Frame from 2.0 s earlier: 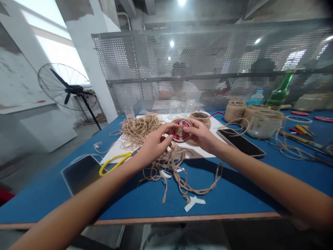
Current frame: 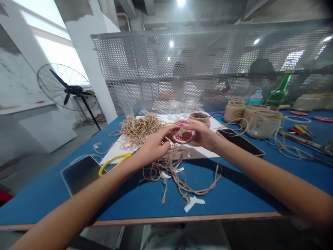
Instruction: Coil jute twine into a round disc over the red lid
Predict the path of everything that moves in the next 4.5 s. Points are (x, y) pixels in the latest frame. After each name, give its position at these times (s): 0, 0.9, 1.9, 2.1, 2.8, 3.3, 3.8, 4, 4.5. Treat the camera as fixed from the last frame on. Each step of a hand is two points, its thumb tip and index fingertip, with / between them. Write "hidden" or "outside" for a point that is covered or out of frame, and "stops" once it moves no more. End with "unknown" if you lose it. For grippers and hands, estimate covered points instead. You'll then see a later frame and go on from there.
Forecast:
round red lid with twine coil: (182, 132) (181, 133) (181, 127) (184, 130) (181, 135) (182, 131) (182, 129) (181, 133) (182, 142)
left hand: (167, 143)/(181, 127) (164, 140)/(178, 127) (169, 141)/(179, 123) (166, 142)/(180, 126) (163, 142)/(179, 129) (161, 141)/(178, 128) (168, 141)/(179, 128) (171, 138)/(177, 130) (170, 142)/(181, 137)
right hand: (184, 127)/(180, 125) (182, 130)/(186, 128) (185, 125)/(185, 121) (185, 126)/(182, 125) (181, 132)/(183, 131) (183, 127)/(183, 125) (184, 126)/(185, 125) (183, 130)/(181, 127) (180, 141)/(179, 138)

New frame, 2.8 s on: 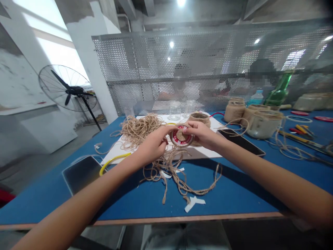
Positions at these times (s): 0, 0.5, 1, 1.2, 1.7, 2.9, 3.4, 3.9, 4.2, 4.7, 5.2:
round red lid with twine coil: (182, 135) (182, 131) (182, 129) (181, 133) (182, 142) (183, 134) (184, 133) (181, 136) (181, 141) stops
left hand: (163, 142)/(179, 129) (161, 141)/(179, 128) (168, 141)/(179, 128) (171, 138)/(177, 130) (171, 142)/(181, 137) (167, 141)/(178, 130) (172, 142)/(180, 131) (173, 139)/(176, 134) (173, 142)/(178, 139) (171, 139)/(179, 127) (169, 141)/(177, 131)
right hand: (181, 132)/(183, 131) (184, 127)/(184, 125) (184, 127)/(186, 125) (183, 130)/(181, 127) (180, 141)/(180, 138) (183, 130)/(184, 128) (184, 128)/(185, 126) (182, 132)/(183, 130) (181, 137)/(183, 137) (181, 138)/(181, 136) (180, 135)/(183, 134)

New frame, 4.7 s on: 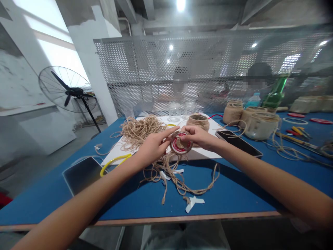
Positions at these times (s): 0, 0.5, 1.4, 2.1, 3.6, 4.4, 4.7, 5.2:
round red lid with twine coil: (181, 142) (181, 140) (180, 139) (181, 139) (180, 132) (181, 141) (181, 138) (180, 135)
right hand: (181, 139)/(181, 137) (180, 136)/(183, 135) (182, 138)/(178, 134) (181, 136)/(180, 135) (183, 129)/(180, 126) (181, 137)/(180, 136) (181, 134)/(179, 134) (182, 131)/(179, 130)

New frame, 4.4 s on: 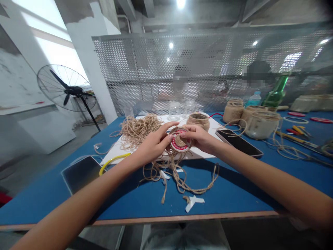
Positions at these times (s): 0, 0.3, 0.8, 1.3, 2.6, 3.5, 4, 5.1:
round red lid with twine coil: (181, 140) (181, 138) (180, 134) (180, 133) (180, 133) (179, 134) (179, 135) (180, 131)
left hand: (173, 136)/(180, 124) (172, 138)/(175, 125) (172, 139)/(175, 124) (173, 137)/(178, 129) (168, 139)/(174, 121) (168, 141)/(179, 131) (166, 141)/(177, 129) (173, 139)/(175, 126)
right hand: (181, 136)/(180, 135) (181, 133)/(179, 133) (182, 130)/(179, 129) (182, 129)/(181, 129) (182, 131)/(184, 130) (181, 131)/(182, 129) (181, 131)/(182, 130) (184, 128)/(185, 127)

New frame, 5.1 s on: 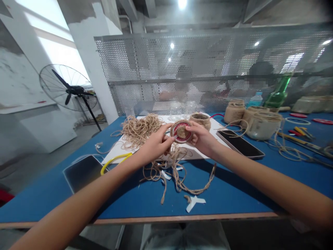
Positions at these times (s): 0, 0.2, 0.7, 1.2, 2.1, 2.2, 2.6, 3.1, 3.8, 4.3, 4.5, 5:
round red lid with twine coil: (182, 131) (181, 131) (183, 139) (183, 138) (181, 137) (181, 137) (182, 135) (181, 135) (183, 140) (183, 137) stops
left hand: (175, 139)/(176, 126) (177, 138)/(179, 136) (176, 141)/(178, 143) (173, 140)/(174, 136) (172, 139)/(177, 134) (172, 140)/(177, 134) (174, 140)/(179, 131) (173, 139)/(178, 130) (175, 139)/(182, 131) (170, 140)/(177, 132) stops
right hand: (186, 128)/(186, 127) (186, 128)/(184, 125) (183, 133)/(182, 133) (182, 131)/(182, 132) (183, 130)/(187, 134) (183, 130)/(186, 134) (184, 129)/(184, 130) (184, 128)/(185, 130) (181, 134)/(181, 135) (182, 131)/(184, 133) stops

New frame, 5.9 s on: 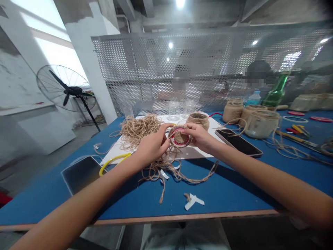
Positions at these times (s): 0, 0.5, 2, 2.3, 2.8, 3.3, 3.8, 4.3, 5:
left hand: (169, 141)/(172, 126) (169, 140)/(175, 129) (169, 139)/(175, 127) (167, 140)/(176, 133) (171, 139)/(178, 132) (172, 142)/(180, 125) (171, 141)/(182, 130) (172, 139)/(175, 126) (170, 138)/(176, 127)

